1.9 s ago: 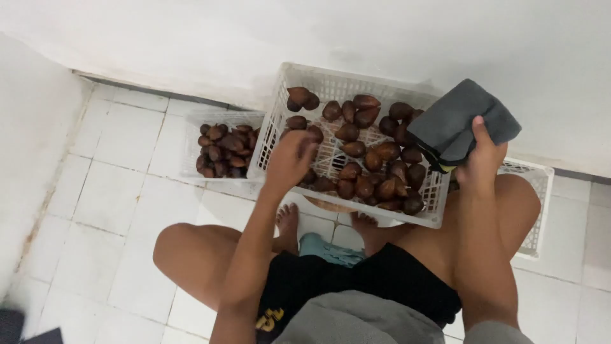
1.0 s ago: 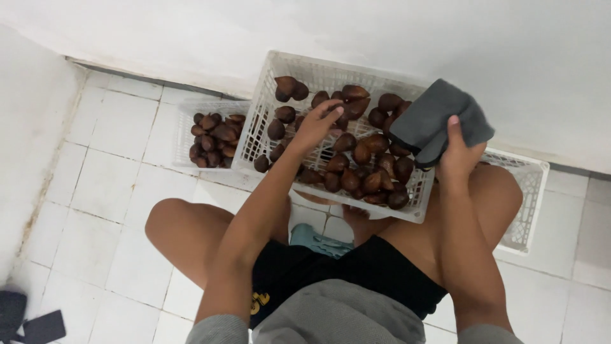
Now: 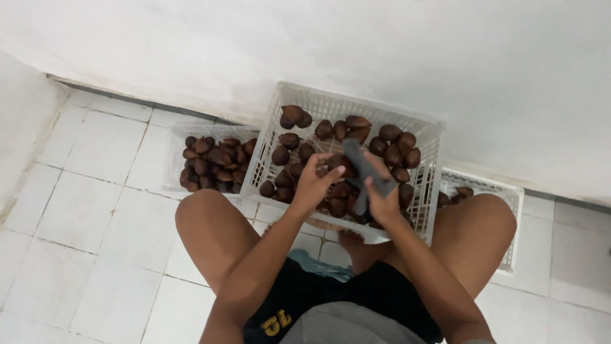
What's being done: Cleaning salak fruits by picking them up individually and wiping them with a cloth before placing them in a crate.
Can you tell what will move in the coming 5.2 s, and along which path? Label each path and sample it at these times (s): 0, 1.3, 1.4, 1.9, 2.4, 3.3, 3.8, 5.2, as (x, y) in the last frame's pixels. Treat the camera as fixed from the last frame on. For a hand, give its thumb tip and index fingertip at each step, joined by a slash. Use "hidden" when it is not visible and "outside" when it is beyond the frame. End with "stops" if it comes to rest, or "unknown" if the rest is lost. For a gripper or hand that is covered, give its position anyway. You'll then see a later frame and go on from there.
grey cloth: (363, 173) (380, 170) (371, 180) (377, 177) (357, 179) (373, 179) (362, 179) (371, 183)
brown salak fruit: (339, 165) (363, 176) (343, 174) (370, 181) (340, 179) (364, 177) (346, 178) (355, 173)
left hand: (344, 167)/(336, 157) (369, 185)/(356, 166) (358, 178)/(346, 166) (369, 190)/(372, 169) (354, 178)/(348, 164) (369, 186)/(368, 163) (355, 185)/(351, 168) (364, 178)/(355, 165)
right hand: (366, 177)/(364, 152) (386, 171)/(385, 158) (367, 194)/(367, 158) (379, 161)/(383, 163) (353, 186)/(355, 156) (379, 165)/(373, 164) (360, 179)/(359, 152) (364, 172)/(366, 172)

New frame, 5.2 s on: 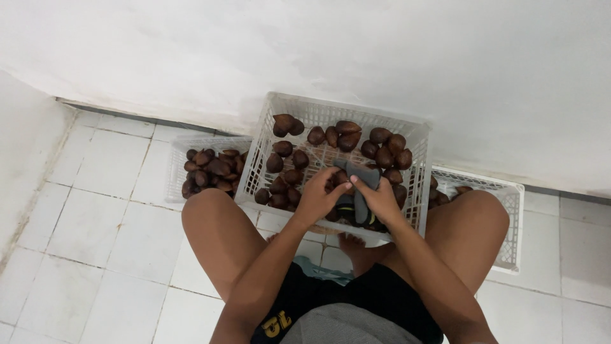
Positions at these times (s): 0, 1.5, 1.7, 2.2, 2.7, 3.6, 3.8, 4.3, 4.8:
grey cloth: (360, 188) (365, 180) (369, 182) (370, 180) (375, 176) (374, 177) (371, 176) (370, 174) (377, 170)
brown salak fruit: (341, 179) (346, 177) (349, 178) (345, 171) (348, 168) (348, 166) (347, 167) (345, 166) (339, 168)
left hand: (350, 183)/(342, 171) (350, 186)/(349, 163) (346, 185)/(355, 166) (344, 180)/(349, 158) (351, 179)/(350, 149) (348, 175)/(350, 148) (351, 178)/(342, 153) (348, 175)/(340, 154) (339, 177)/(332, 156)
right hand: (352, 177)/(355, 177) (360, 173)/(362, 171) (365, 166)/(373, 171) (363, 165)/(371, 166) (367, 165)/(377, 162) (363, 166)/(374, 162) (360, 169)/(368, 165) (374, 157)/(384, 160) (375, 153)/(380, 150)

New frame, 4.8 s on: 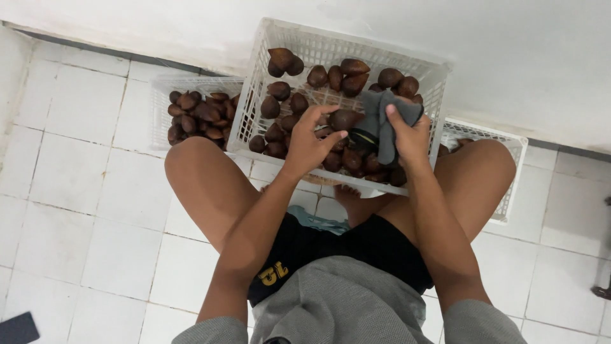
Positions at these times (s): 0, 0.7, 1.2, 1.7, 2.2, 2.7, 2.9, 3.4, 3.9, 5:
grey cloth: (385, 122) (387, 116) (374, 121) (347, 132) (364, 130) (363, 140) (372, 142) (356, 136) (296, 122) (167, 140)
brown salak fruit: (344, 119) (345, 121) (345, 126) (329, 135) (344, 129) (350, 142) (344, 139) (328, 131) (266, 124) (151, 122)
left hand: (344, 130)/(337, 105) (344, 133)/(346, 108) (343, 129)/(341, 111) (346, 135)/(341, 115) (350, 136)/(344, 118) (353, 146)/(358, 134) (354, 148)/(366, 139) (332, 140)/(325, 118) (271, 133)/(257, 115) (56, 131)/(55, 121)
right hand: (384, 103)/(389, 100) (389, 99)/(395, 100) (384, 104)/(392, 109) (344, 143)/(340, 111) (363, 117)/(372, 107) (356, 120)/(356, 128) (356, 116)/(371, 124) (348, 121)/(352, 108) (285, 118)/(287, 103) (149, 116)/(180, 115)

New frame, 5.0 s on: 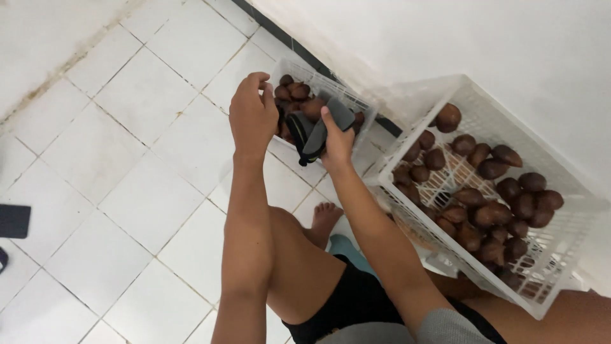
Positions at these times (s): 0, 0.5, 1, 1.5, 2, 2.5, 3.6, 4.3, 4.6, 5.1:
grey cloth: (317, 131) (315, 152) (314, 149) (321, 142) (521, 184) outside outside outside outside outside
brown salak fruit: (449, 115) (449, 115) (449, 115) (449, 115) (449, 115) (449, 115) (509, 155) (479, 174) (568, 204) outside
left hand: (265, 88)/(268, 78) (273, 79)/(266, 72) (279, 78)/(272, 66) (293, 75)/(279, 97) (322, 112)/(332, 96) (456, 155)/(464, 144) (512, 168)/(498, 168) (481, 180)/(475, 164) (551, 208)/(585, 191) outside
right hand: (323, 105)/(335, 112) (312, 136)/(326, 139) (317, 136)/(324, 138) (331, 127)/(338, 130) (557, 179)/(563, 189) outside outside outside outside outside

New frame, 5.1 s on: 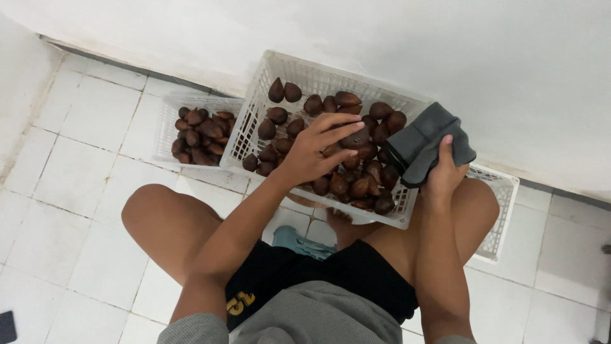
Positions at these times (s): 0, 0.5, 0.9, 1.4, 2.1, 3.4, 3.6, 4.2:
grey cloth: (427, 142) (419, 142) (415, 143) (412, 145) (406, 147) (348, 154) (364, 146) (364, 158)
brown salak fruit: (354, 136) (343, 143) (340, 149) (334, 156) (331, 145) (338, 160) (341, 154) (344, 160)
left hand: (356, 150)/(362, 125) (345, 155)/(352, 137) (342, 160)/(346, 147) (337, 160)/(340, 143) (336, 155)/(335, 138) (339, 167)/(342, 143) (340, 164)/(336, 140) (340, 169)/(343, 148)
right hand: (446, 139)/(451, 132) (440, 128)/(446, 129) (435, 129)/(441, 131) (430, 130)/(434, 132) (422, 139)/(430, 135) (339, 135)/(347, 130) (368, 135)/(377, 135) (370, 137)/(372, 143)

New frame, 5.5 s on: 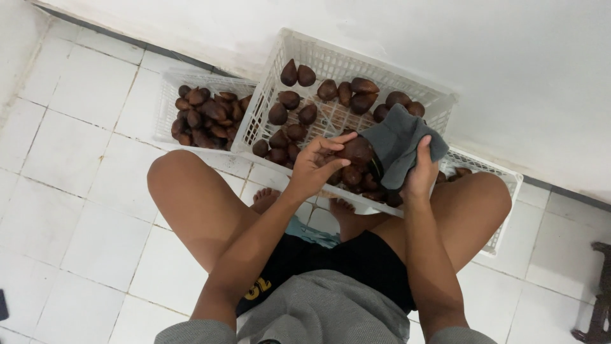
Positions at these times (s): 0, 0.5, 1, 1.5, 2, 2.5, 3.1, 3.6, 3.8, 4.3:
grey cloth: (401, 143) (361, 157) (360, 154) (349, 151) (376, 146) (371, 143) (353, 150) (379, 142) (371, 148) (362, 156)
brown salak fruit: (356, 151) (345, 148) (351, 155) (346, 149) (341, 144) (354, 147) (348, 146) (342, 144) (343, 146) (351, 154)
left hand: (350, 159)/(345, 150) (348, 149)/(344, 135) (353, 163)/(355, 141) (340, 146)/(344, 135) (341, 146)/(344, 135) (343, 146)/(352, 137) (341, 145)/(345, 137) (329, 139)/(345, 136) (335, 144)/(334, 133) (355, 163)/(354, 141)
right hand: (429, 134)/(428, 130) (361, 144)/(360, 129) (373, 134)/(366, 135) (344, 168)/(352, 127) (394, 152)/(394, 125) (381, 142)/(388, 137) (348, 157)/(356, 125) (391, 137)/(388, 129) (371, 155)/(379, 126) (362, 147)/(359, 132)

